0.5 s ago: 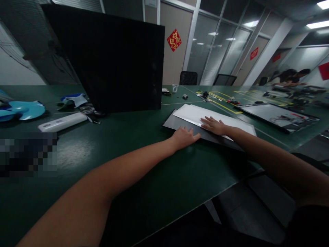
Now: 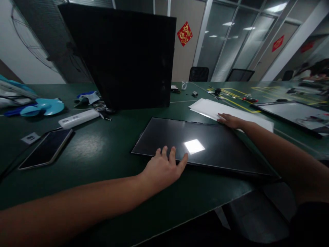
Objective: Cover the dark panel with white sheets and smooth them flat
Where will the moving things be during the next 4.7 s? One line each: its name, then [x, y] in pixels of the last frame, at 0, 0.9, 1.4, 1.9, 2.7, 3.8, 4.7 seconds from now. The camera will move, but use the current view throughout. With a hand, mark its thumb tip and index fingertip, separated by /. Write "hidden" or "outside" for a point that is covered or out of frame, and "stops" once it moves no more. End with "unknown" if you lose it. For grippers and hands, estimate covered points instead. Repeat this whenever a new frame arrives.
dark flat display panel: [198, 144] [140, 134] [84, 149] [84, 149] hidden hidden hidden
matte white sheet: [230, 115] [205, 123] [157, 130] [145, 135] [143, 135] hidden hidden
matte white sheet: hidden [234, 120] [234, 120] [236, 120] [198, 120] [146, 136] [142, 137]
left hand: [172, 165]/[187, 155] [124, 161]/[141, 149] [130, 157]/[144, 151] [125, 157]/[131, 153] [125, 157]/[135, 148] [126, 157]/[134, 152] [125, 156]/[133, 146]
right hand: [218, 119]/[219, 114] [189, 124]/[186, 120] [166, 151]/[154, 145] [207, 117]/[211, 110] [191, 120]/[186, 115] [171, 148]/[161, 141] [187, 122]/[185, 119]

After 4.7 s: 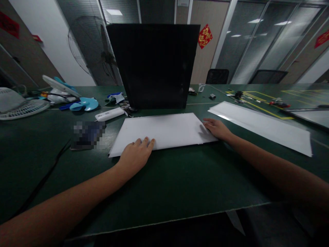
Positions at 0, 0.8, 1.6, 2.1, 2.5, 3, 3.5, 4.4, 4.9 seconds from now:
matte white sheet: [261, 125] [261, 125] [260, 126] [225, 121] [186, 134] [168, 134] [167, 135] stops
glossy white sheet: hidden hidden hidden [263, 126] [263, 126] [263, 126] [263, 126] [259, 126] [228, 125]
left hand: [146, 148]/[153, 141] [147, 154]/[157, 151] [152, 152]/[161, 148] [157, 153]/[171, 146] [157, 153]/[170, 148] [150, 153]/[160, 148] [150, 152]/[159, 148] [151, 153]/[161, 148] [155, 152]/[173, 146]
right hand: [203, 124]/[202, 121] [211, 120]/[209, 121] [232, 122]/[236, 118] [214, 118]/[213, 117] [188, 153]/[183, 149] [210, 124]/[211, 123] [205, 126]/[208, 123] [231, 121]/[236, 120] [208, 120]/[210, 117]

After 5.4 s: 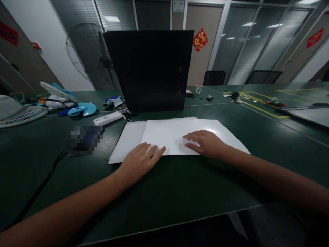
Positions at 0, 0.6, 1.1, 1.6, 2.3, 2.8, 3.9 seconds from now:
glossy white sheet: [190, 137] [178, 136] [170, 138] [160, 141] [162, 138] [161, 137] [248, 151]
left hand: [151, 155]/[164, 149] [147, 155]/[156, 148] [149, 154]/[160, 148] [148, 156]/[157, 151] [149, 156]/[159, 151] [147, 157]/[158, 153] [208, 144]/[209, 142]
right hand: [186, 144]/[183, 138] [212, 122]/[215, 120] [202, 127]/[206, 123] [197, 158]/[184, 140] [196, 154]/[184, 140] [200, 141]/[190, 132] [246, 147]/[236, 138]

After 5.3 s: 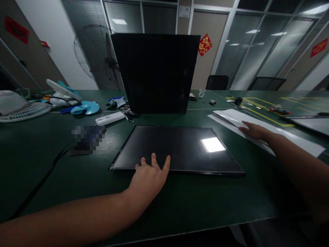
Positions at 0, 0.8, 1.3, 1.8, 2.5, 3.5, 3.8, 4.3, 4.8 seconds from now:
dark flat display panel: [175, 148] [122, 146] [122, 146] [122, 146] [122, 146] hidden hidden hidden hidden
matte white sheet: hidden [262, 135] [262, 135] [262, 135] [262, 135] [262, 135] [264, 135] [232, 129] [190, 141]
glossy white sheet: hidden [183, 143] [174, 143] [174, 142] [174, 143] [168, 143] stops
left hand: [153, 173]/[169, 159] [157, 165]/[169, 158] [153, 166]/[152, 160] [154, 166]/[161, 155] [154, 166]/[161, 155] [155, 167]/[156, 155] [154, 166]/[156, 154] [154, 167]/[156, 155] [156, 163]/[168, 155]

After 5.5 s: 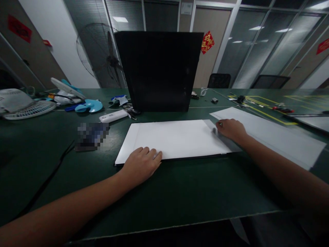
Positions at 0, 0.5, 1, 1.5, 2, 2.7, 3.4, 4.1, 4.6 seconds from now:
matte white sheet: [270, 134] [270, 134] [266, 132] [243, 122] [201, 138] [182, 138] [172, 140] stops
matte white sheet: [182, 138] [172, 139] [172, 139] [172, 139] [172, 139] hidden hidden hidden hidden
left hand: [158, 161]/[160, 155] [158, 162]/[161, 153] [158, 162]/[160, 153] [157, 162]/[162, 150] [160, 159]/[174, 151] [158, 162]/[162, 150] [157, 162]/[159, 153] stops
right hand: [218, 124]/[219, 126] [223, 121]/[222, 118] [230, 125]/[237, 123] [226, 117]/[226, 114] [193, 153]/[183, 149] [214, 125]/[217, 127] unknown

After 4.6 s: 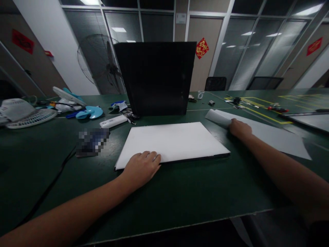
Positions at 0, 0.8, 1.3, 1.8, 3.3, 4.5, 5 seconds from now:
matte white sheet: [257, 131] [196, 137] [193, 140] [187, 140] [164, 143] [165, 145] [169, 146]
right hand: [229, 124]/[232, 123] [192, 148]/[187, 139] [212, 127]/[220, 126] [215, 125]/[221, 122] [203, 133]/[204, 126] [203, 132]/[205, 127] [200, 133]/[202, 124]

